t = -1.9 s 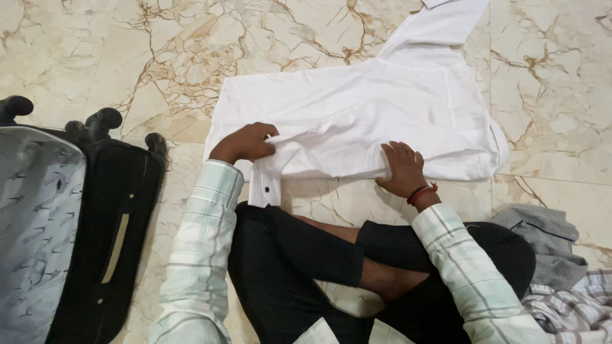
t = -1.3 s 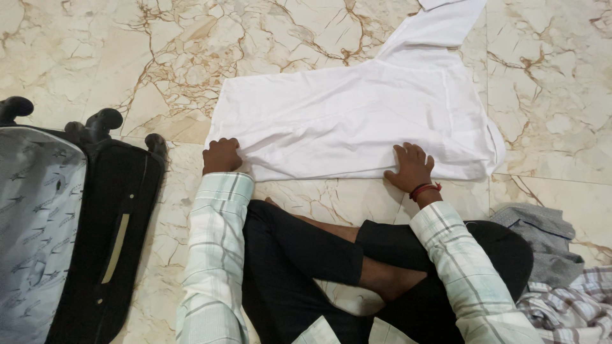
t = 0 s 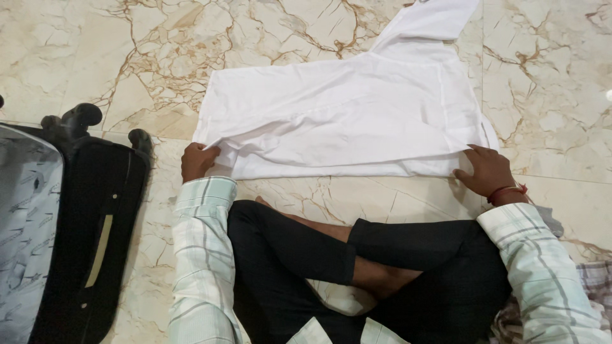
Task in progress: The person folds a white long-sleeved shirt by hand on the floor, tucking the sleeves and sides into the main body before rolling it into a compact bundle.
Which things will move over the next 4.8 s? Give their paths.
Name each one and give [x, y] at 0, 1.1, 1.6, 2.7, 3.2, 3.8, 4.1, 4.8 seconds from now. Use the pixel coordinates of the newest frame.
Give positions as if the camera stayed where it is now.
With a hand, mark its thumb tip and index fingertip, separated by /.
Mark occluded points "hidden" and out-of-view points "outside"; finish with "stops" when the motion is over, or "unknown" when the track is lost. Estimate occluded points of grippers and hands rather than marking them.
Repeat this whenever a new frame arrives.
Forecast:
left hand: [217, 151]/[209, 154] [189, 137]/[186, 143] [186, 137]/[182, 142] [200, 155]/[197, 153] [208, 156]/[188, 149] [230, 168]/[214, 163] [234, 178]/[230, 167] [345, 154]/[342, 123]
right hand: [456, 173]/[465, 153] [443, 171]/[449, 153] [434, 184]/[438, 177] [439, 178]/[442, 173] [445, 180]/[447, 168] [461, 175]/[460, 165] [461, 180]/[465, 172] [350, 146]/[358, 118]

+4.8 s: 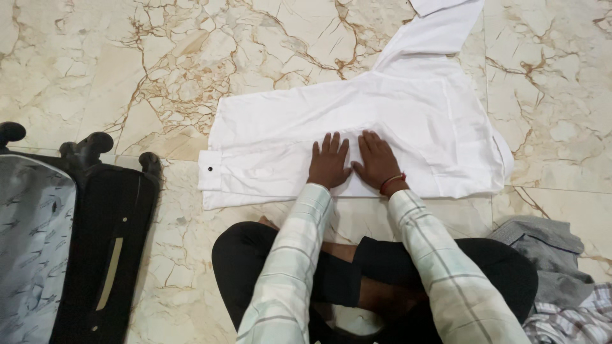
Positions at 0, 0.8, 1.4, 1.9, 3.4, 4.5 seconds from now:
white long-sleeved shirt: [363, 126] [359, 129] [356, 132] [359, 135] [363, 138] [367, 139]
left hand: [350, 172]/[346, 141] [348, 166]/[344, 142] [306, 152]/[283, 138] [275, 150]/[246, 149] [239, 148]/[211, 155] [305, 135]/[281, 119]
right hand: [354, 164]/[362, 136] [343, 160]/[349, 140] [354, 154]/[366, 131] [396, 156]/[415, 136] [404, 154]/[419, 139] [398, 151]/[414, 133]

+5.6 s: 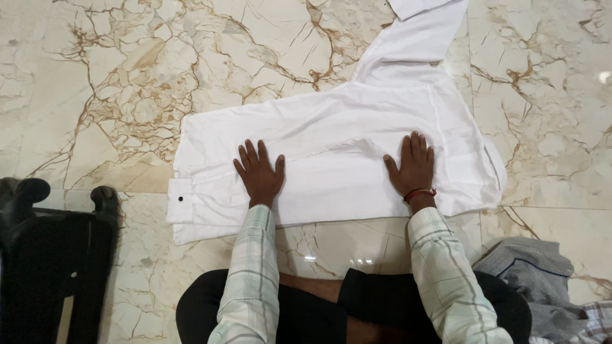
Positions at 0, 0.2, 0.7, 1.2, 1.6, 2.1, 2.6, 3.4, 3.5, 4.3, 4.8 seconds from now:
white long-sleeved shirt: [344, 149] [347, 148] [345, 150] [344, 152] [340, 148] [348, 164] [359, 171] [357, 180] [356, 181] [357, 184] [353, 179]
left hand: [282, 156]/[261, 140] [276, 147]/[259, 137] [250, 114]/[238, 97] [245, 110]/[243, 107] [246, 112]/[237, 96] [231, 149]/[228, 141] [214, 153]/[213, 148] [214, 194]/[214, 189] [216, 200]/[215, 194] [221, 231]/[221, 220] [214, 226]/[212, 220]
right hand: [387, 157]/[408, 137] [401, 147]/[412, 136] [419, 88]/[430, 74] [399, 84]/[417, 67] [431, 72]/[448, 61] [476, 106]/[477, 109] [503, 117]/[501, 116] [518, 188]/[516, 180] [516, 197]/[512, 188] [468, 217]/[466, 207] [461, 180]/[467, 156]

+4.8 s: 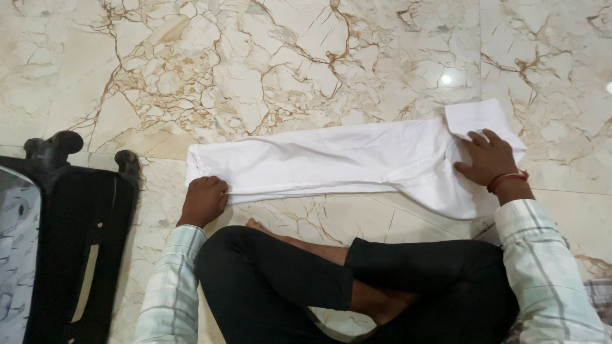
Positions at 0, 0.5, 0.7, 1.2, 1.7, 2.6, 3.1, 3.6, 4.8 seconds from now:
left hand: [225, 196]/[224, 190] [217, 167]/[202, 160] [216, 168]/[199, 158] [216, 160]/[206, 164] [200, 148]/[202, 158] [196, 163]/[199, 170] [203, 181]/[203, 186] [196, 145]/[202, 144] [210, 192]/[188, 179]

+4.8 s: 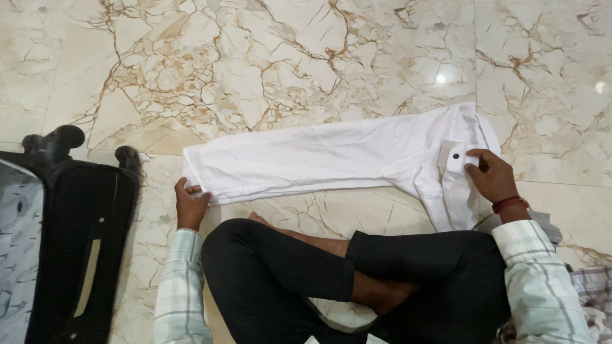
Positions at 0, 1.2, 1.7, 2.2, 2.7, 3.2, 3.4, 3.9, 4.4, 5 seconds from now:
white long-sleeved shirt: [352, 154] [357, 152] [352, 145] [349, 138] [344, 138] [343, 138] [344, 138] [345, 138] [354, 136] [375, 147]
left hand: [209, 191]/[186, 178] [341, 150]/[340, 111] [356, 160]/[341, 129] [337, 142]/[317, 115] [252, 127]/[220, 124] [307, 132]/[289, 114] [244, 127]/[220, 121] [326, 134]/[312, 112] [357, 122]/[346, 116] [321, 178]/[325, 164]
right hand: [467, 167]/[470, 154] [380, 138]/[387, 111] [356, 148]/[366, 127] [359, 140]/[371, 115] [362, 139]/[371, 119] [362, 139]/[372, 119] [363, 140]/[373, 119] [364, 138]/[375, 117] [367, 150]/[355, 136] [365, 223]/[355, 216]

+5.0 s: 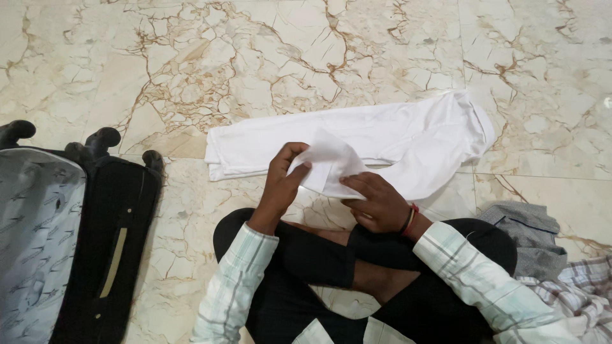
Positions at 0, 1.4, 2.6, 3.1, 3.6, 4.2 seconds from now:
white long-sleeved shirt: [361, 139] [365, 148] [368, 146] [362, 143] [364, 151] [344, 151]
left hand: [314, 167]/[317, 155] [329, 282]/[330, 274] [314, 330]/[320, 326] [315, 337]/[325, 342] unknown
right hand: [356, 210]/[346, 202] [454, 174]/[445, 169] [457, 168]/[446, 160] [406, 138]/[416, 115] [413, 148]/[427, 124] [420, 133]/[417, 127]

